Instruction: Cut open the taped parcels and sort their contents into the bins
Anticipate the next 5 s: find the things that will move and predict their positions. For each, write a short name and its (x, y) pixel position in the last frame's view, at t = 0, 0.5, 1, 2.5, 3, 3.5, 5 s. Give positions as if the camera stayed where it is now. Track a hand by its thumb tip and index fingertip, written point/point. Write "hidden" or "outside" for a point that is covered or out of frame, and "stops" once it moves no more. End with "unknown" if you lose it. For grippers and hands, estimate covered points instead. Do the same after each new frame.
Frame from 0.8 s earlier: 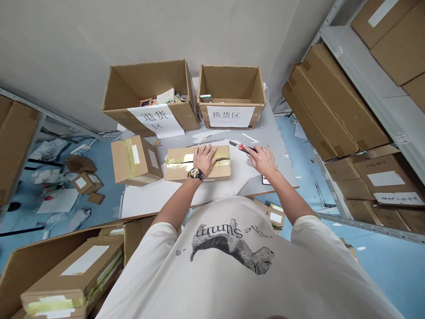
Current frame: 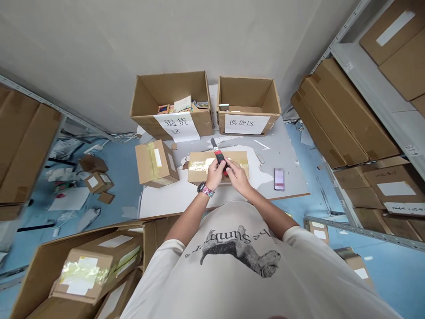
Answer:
red and black utility knife: (220, 159) (185, 168) (203, 169) (197, 180) (203, 180) (205, 179) (198, 177)
long cardboard parcel with yellow tape: (218, 167) (219, 167) (235, 166) (236, 167) stops
left hand: (226, 160)/(227, 159) (186, 165)/(190, 170) (204, 167)/(207, 170) (195, 176)/(202, 180) (202, 180)/(208, 185) (205, 178)/(210, 181) (200, 177)/(204, 179)
right hand: (228, 167)/(222, 154) (225, 173)/(223, 164) (216, 179)/(217, 167) (227, 176)/(227, 165) (237, 177)/(239, 167) (222, 175)/(232, 170) (219, 186)/(218, 168)

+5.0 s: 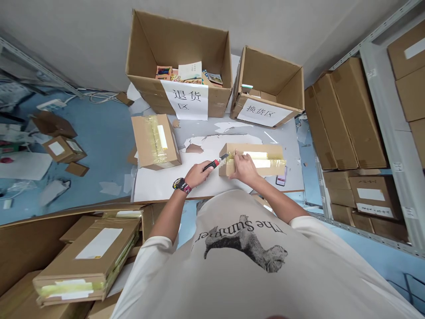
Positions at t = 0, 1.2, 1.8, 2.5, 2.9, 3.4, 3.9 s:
red and black utility knife: (211, 166) (209, 168) (200, 171) (199, 170) (208, 174) (212, 169) (202, 160)
left hand: (214, 167)/(215, 168) (217, 169)/(215, 172) (204, 167)/(202, 174) (204, 172)/(203, 164) (211, 177)/(212, 169) (213, 173)/(215, 164) (206, 165)/(206, 155)
right hand: (229, 177)/(230, 158) (233, 164)/(232, 152) (236, 160)/(233, 151) (232, 160)/(230, 146) (233, 161)/(228, 148) stops

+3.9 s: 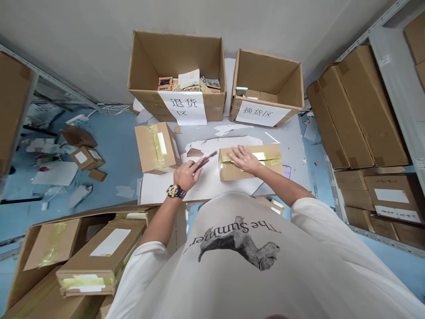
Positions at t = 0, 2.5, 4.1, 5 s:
red and black utility knife: (200, 163) (192, 177) stops
long cardboard parcel with yellow tape: (250, 162) (232, 160) (236, 173) (244, 161)
left hand: (203, 167)/(204, 158) (214, 170)/(209, 171) unknown
right hand: (231, 164)/(226, 152) (257, 169)/(252, 168) (262, 176)/(256, 176) (266, 161)/(273, 144)

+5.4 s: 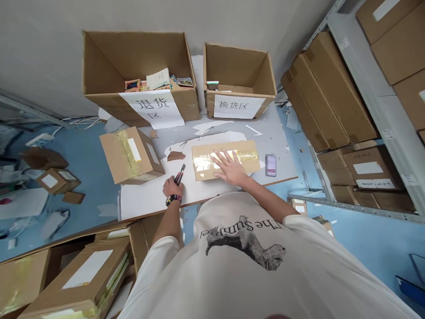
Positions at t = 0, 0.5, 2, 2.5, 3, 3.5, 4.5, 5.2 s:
red and black utility knife: (178, 178) hidden (212, 159) (214, 157) (224, 153) (238, 153) (277, 154) (285, 159)
right hand: (214, 175)/(210, 158) (221, 155)/(218, 148) (216, 158)/(209, 158) (223, 155)/(213, 156) (229, 155)/(219, 155) (242, 157)/(234, 155) (284, 156)/(273, 153) (288, 163)/(284, 156)

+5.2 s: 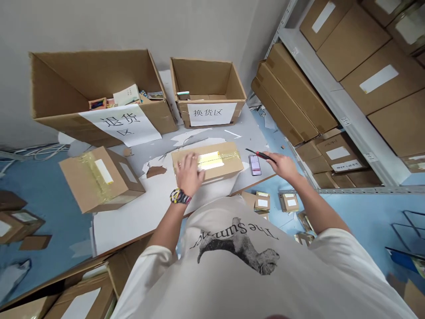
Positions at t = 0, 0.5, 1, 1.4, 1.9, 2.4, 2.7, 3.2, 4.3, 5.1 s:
red and black utility knife: (264, 156) (258, 163) (258, 162) (253, 160) (249, 152) (252, 151) (209, 148) (153, 176) (159, 179) (155, 186)
left hand: (204, 171)/(200, 155) (226, 157)/(223, 144) (227, 155)/(223, 144) (226, 155)/(223, 145) (226, 158)/(223, 146) (223, 153)/(225, 149) (210, 151)/(214, 154) (154, 177)/(158, 174) (163, 181)/(160, 177) (149, 186)/(161, 187)
right hand: (268, 159)/(263, 153) (257, 164)/(254, 160) (259, 165)/(254, 158) (255, 165)/(250, 158) (249, 156)/(246, 148) (252, 158)/(250, 146) (211, 158)/(208, 151) (194, 165)/(185, 154) (194, 164)/(186, 159) (195, 168)/(191, 170)

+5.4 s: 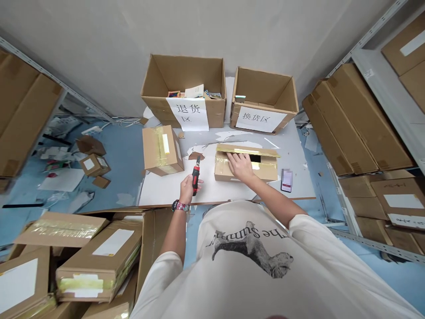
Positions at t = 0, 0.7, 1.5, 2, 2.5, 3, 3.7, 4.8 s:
red and black utility knife: (196, 175) (200, 169) (201, 168) (200, 174) (186, 171) (240, 167) (296, 175) (287, 167)
left hand: (193, 172)/(199, 176) (202, 165)/(200, 175) (205, 165)/(200, 172) (204, 170)/(196, 178) (185, 167)/(190, 169) (241, 164)/(239, 166) (263, 176)/(265, 161) (259, 182)/(260, 166)
right hand: (228, 161)/(225, 154) (216, 175)/(225, 162) (220, 167)/(225, 163) (225, 161)/(226, 162) (222, 162)/(219, 161) (241, 163)/(236, 161) (291, 177)/(291, 171) (285, 170)/(280, 164)

